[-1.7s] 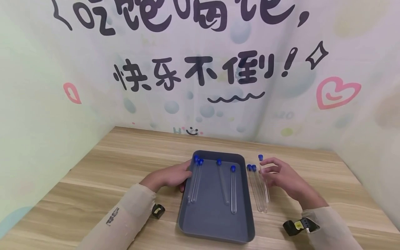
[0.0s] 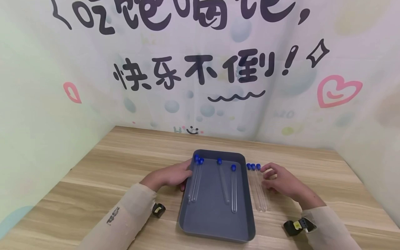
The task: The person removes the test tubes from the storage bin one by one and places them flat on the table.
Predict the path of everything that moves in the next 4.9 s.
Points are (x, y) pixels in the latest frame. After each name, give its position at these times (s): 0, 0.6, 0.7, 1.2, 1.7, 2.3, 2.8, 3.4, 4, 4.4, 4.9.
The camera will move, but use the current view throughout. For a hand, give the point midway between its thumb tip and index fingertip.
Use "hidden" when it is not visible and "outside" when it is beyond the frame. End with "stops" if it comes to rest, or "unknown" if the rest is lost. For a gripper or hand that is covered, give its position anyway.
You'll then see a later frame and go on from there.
right hand: (260, 178) (260, 171) (260, 171) (252, 164) (235, 159) (212, 157) (204, 161) (201, 166) (200, 168) stops

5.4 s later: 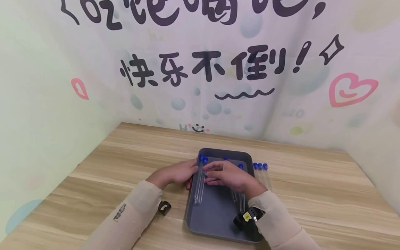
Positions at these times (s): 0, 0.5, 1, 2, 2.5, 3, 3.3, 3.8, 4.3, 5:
clear test tube with blue cap: (202, 181) (203, 183) (205, 179) (212, 172) (213, 168) (213, 167) (211, 164) (215, 159) (234, 163) (253, 169)
right hand: (204, 172) (203, 172) (206, 167) (209, 163) (212, 160) (211, 159) (209, 156) (214, 150) (231, 154) (250, 160)

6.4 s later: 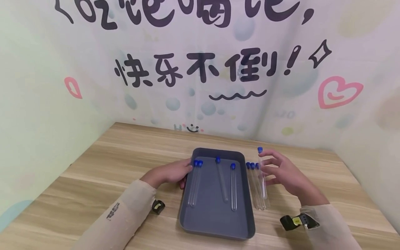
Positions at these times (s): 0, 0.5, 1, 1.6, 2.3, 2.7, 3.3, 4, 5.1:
clear test tube with blue cap: (262, 174) (266, 176) (269, 178) (268, 183) (268, 183) (267, 184) (266, 184) (265, 178) (265, 178)
right hand: (258, 162) (261, 166) (264, 167) (264, 172) (262, 174) (262, 175) (262, 175) (262, 166) (229, 164)

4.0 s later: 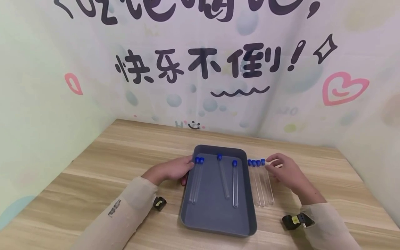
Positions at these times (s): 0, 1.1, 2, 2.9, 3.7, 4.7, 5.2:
right hand: (264, 164) (231, 162) (216, 157) (208, 168) (207, 171) (204, 174) (205, 174)

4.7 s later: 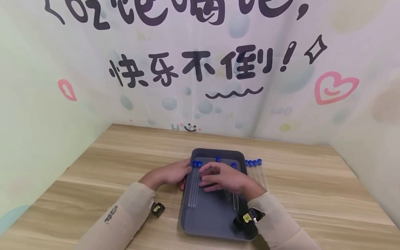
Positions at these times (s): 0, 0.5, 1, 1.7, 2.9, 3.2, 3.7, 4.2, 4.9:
right hand: (201, 175) (201, 175) (199, 176) (197, 180) (196, 178) (194, 180) (195, 179) (197, 174) (199, 173)

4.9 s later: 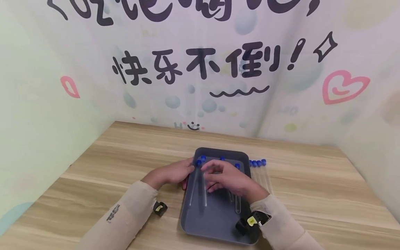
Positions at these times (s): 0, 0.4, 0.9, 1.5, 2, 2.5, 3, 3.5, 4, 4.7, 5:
clear test tube with blue cap: (204, 182) (206, 179) (211, 171) (244, 168) (256, 167) (265, 167) (270, 168) (274, 171) (275, 177) (276, 180) (275, 182)
right hand: (202, 173) (202, 174) (208, 166) (240, 162) (252, 161) (262, 161) (266, 161) (271, 165) (271, 171) (270, 175) (270, 176)

